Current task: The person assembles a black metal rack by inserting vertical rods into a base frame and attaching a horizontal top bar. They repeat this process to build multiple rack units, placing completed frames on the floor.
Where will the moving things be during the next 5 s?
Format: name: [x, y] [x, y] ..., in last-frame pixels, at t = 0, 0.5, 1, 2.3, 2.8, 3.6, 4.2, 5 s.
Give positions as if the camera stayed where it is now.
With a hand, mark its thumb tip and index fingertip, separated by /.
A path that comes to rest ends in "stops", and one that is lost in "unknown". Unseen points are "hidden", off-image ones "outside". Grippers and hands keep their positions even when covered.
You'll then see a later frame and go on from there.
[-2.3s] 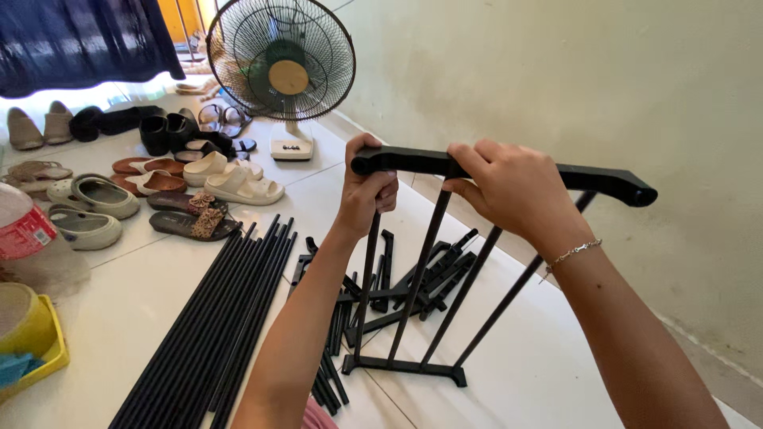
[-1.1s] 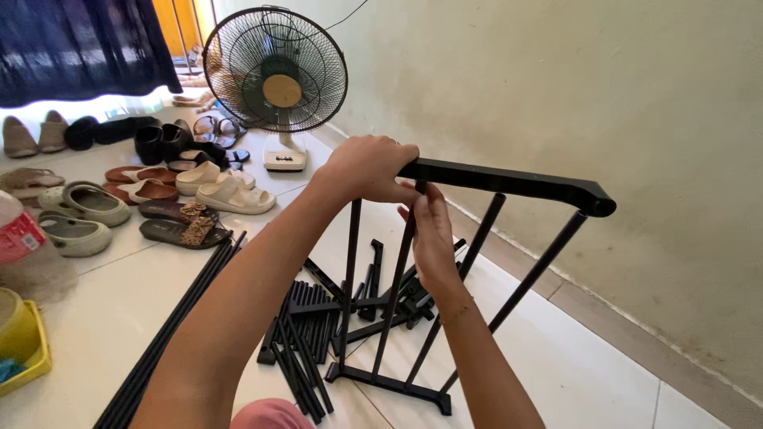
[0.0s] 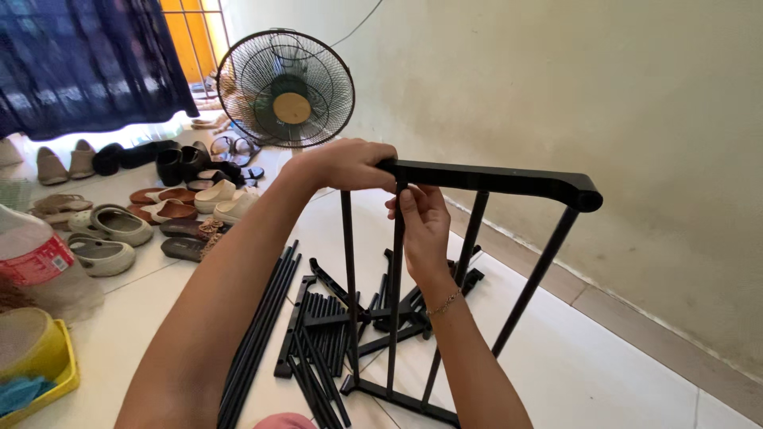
black four-rod rack panel: [429, 286] [420, 273] [422, 272] [428, 279] [420, 271] stops
left hand: [390, 188]/[380, 177] [369, 158]/[362, 168] [369, 162]/[361, 169] [393, 205]/[381, 177] [402, 205]/[374, 173] [417, 192]/[378, 174] stops
right hand: [406, 190]/[403, 178] [383, 185]/[383, 174] [385, 187]/[389, 169] [400, 183]/[406, 169] [430, 218]/[453, 208] [456, 190]/[479, 176] [453, 187]/[470, 177] [492, 180]/[489, 164]

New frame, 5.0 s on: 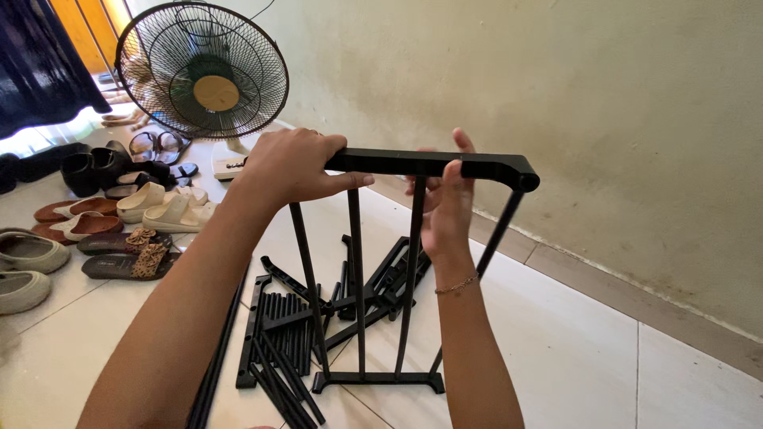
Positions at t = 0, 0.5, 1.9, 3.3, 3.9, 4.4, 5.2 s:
black four-rod rack panel: [386, 268] [391, 272] [388, 268] [380, 263] [376, 272] [375, 273] [367, 267]
left hand: [370, 187]/[322, 172] [376, 194]/[326, 174] [436, 184]/[397, 164] [432, 189]/[413, 173] [424, 199]/[401, 145] [348, 157]/[313, 199] [361, 172]/[312, 190]
right hand: [448, 165]/[443, 146] [448, 160]/[442, 158] [460, 176]/[489, 169] [491, 179]/[504, 173] [487, 172]/[494, 169] [417, 160]/[453, 197] [418, 165]/[449, 185]

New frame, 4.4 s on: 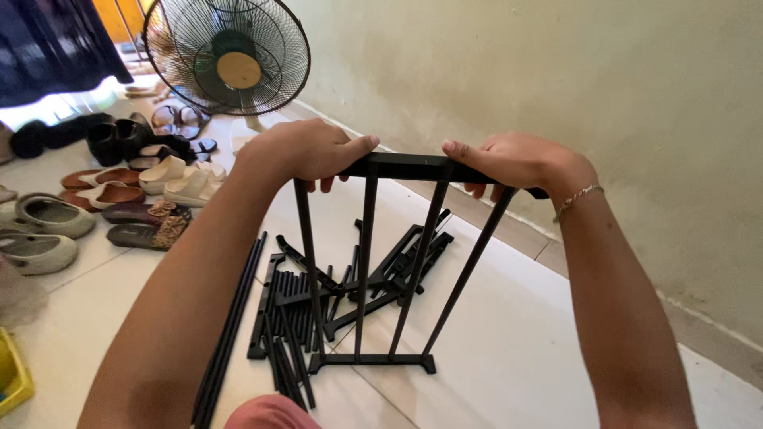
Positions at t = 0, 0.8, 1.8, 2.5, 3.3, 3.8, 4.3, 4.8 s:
black four-rod rack panel: [393, 262] [385, 255] [367, 291] [437, 373] [446, 324] [451, 337] [478, 348] [506, 366]
left hand: [373, 144]/[335, 185] [386, 160]/[335, 176] [363, 205]/[316, 205] [385, 423]/[358, 368] [356, 364]/[329, 336] [347, 364]/[332, 328] [376, 371]/[366, 332] [403, 365]/[395, 328]
right hand: [444, 150]/[477, 191] [443, 156]/[473, 178] [434, 192]/[481, 236] outside [351, 406]/[365, 401] [501, 365]/[508, 358] [582, 398]/[611, 395] outside

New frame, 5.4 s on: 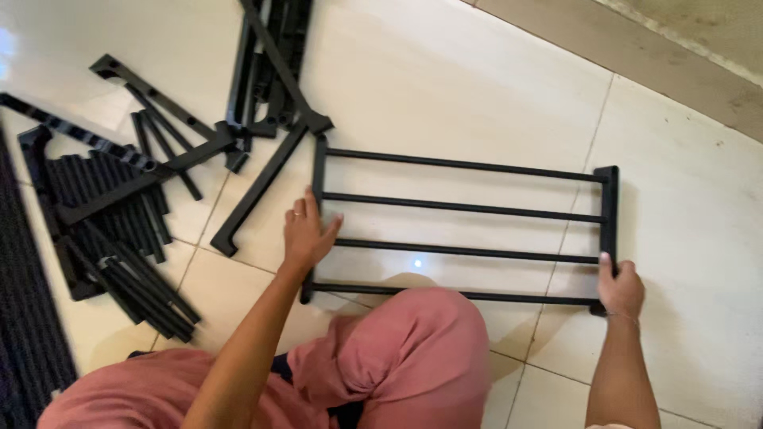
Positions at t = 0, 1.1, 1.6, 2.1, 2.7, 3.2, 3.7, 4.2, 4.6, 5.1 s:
black four-rod rack panel: [463, 229] [496, 223] [537, 178] [586, 177] [626, 131] [613, 129] stops
black plastic end bracket with holes: [265, 185] [265, 185] [265, 185] [265, 185] [265, 185] [281, 170] [294, 165] [284, 249] [315, 222] [302, 221]
left hand: [339, 219]/[306, 187] [327, 240]/[299, 206] [356, 216]/[352, 184] [422, 216]/[425, 184] [384, 217]/[381, 191] [271, 260]/[261, 239] [231, 262]/[220, 249] [244, 256]/[223, 210] [255, 252]/[249, 235] [216, 254]/[179, 239]
right hand: [602, 252]/[616, 266] [622, 266]/[638, 259] [624, 295]/[618, 311] [629, 288]/[675, 286] [611, 224]/[637, 209] [457, 202]/[456, 189] [256, 256]/[267, 227] [323, 272]/[314, 262] [369, 208]/[376, 193] [368, 216]/[379, 192]

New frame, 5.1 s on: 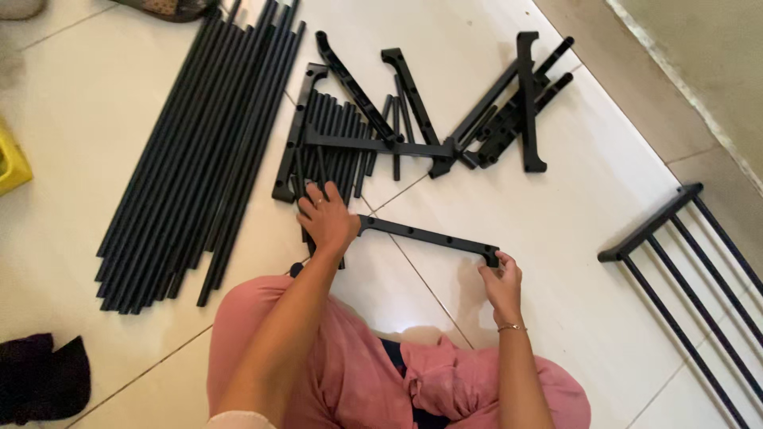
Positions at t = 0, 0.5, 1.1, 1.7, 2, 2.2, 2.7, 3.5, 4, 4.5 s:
black plastic end bracket with holes: [423, 237] [426, 235] [431, 239] [437, 238] [433, 240] [429, 245] [438, 247] [432, 238] [430, 233] [431, 244]
long black rod: hidden hidden hidden [244, 161] [246, 158] [302, 72] [620, 143] [694, 176] [668, 155] [619, 202]
black plastic end bracket with holes: [297, 131] [297, 131] [292, 82] [295, 90] stops
left hand: [350, 219]/[333, 189] [333, 204]/[317, 176] [312, 175]/[297, 144] [233, 213]/[227, 212] [225, 205]/[209, 213] [279, 168]/[270, 169] [511, 241]/[512, 224] [414, 241]/[426, 233] [419, 240]/[426, 233] [369, 188]/[374, 183]
right hand: [480, 266]/[494, 253] [473, 267]/[491, 251] [478, 268]/[497, 252] [484, 268]/[508, 252] [482, 267]/[505, 251] [477, 264]/[496, 250] [476, 251]/[480, 228] [528, 213]/[519, 240] [495, 224]/[496, 243] [504, 230]/[501, 241]

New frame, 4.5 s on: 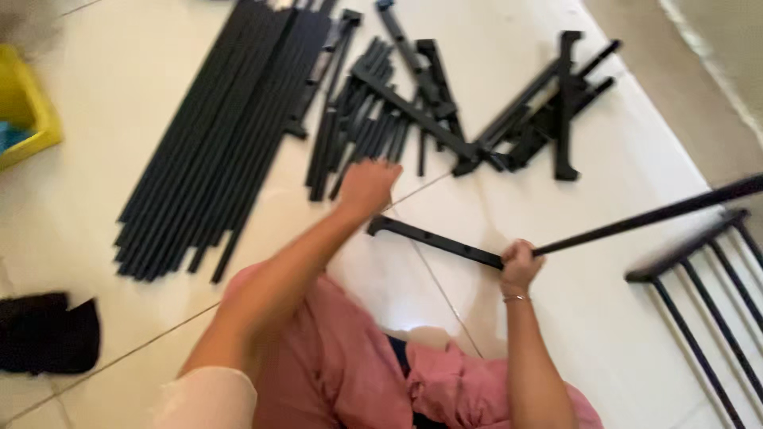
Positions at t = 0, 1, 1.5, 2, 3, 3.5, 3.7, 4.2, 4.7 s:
long black rod: [644, 219] [605, 231] [679, 192] [699, 169] [689, 168] [743, 180] stops
long black rod: hidden [272, 131] [388, 61] [470, 110] [588, 147] [605, 145] [624, 151] [695, 195] [641, 259]
left hand: [382, 183]/[388, 178] [268, 169]/[256, 173] [402, 115]/[398, 117] [482, 179]/[476, 178] [517, 222]/[496, 236] [515, 222]/[495, 237] [516, 225]/[498, 239] [512, 251]/[494, 246] [273, 195]/[271, 187]
right hand: [520, 242]/[515, 253] [520, 244]/[519, 259] [509, 241]/[504, 253] [501, 237]/[499, 255] [499, 241]/[494, 258] [559, 247]/[603, 235] [568, 248]/[629, 227] [591, 214]/[571, 239] [640, 236]/[618, 263]

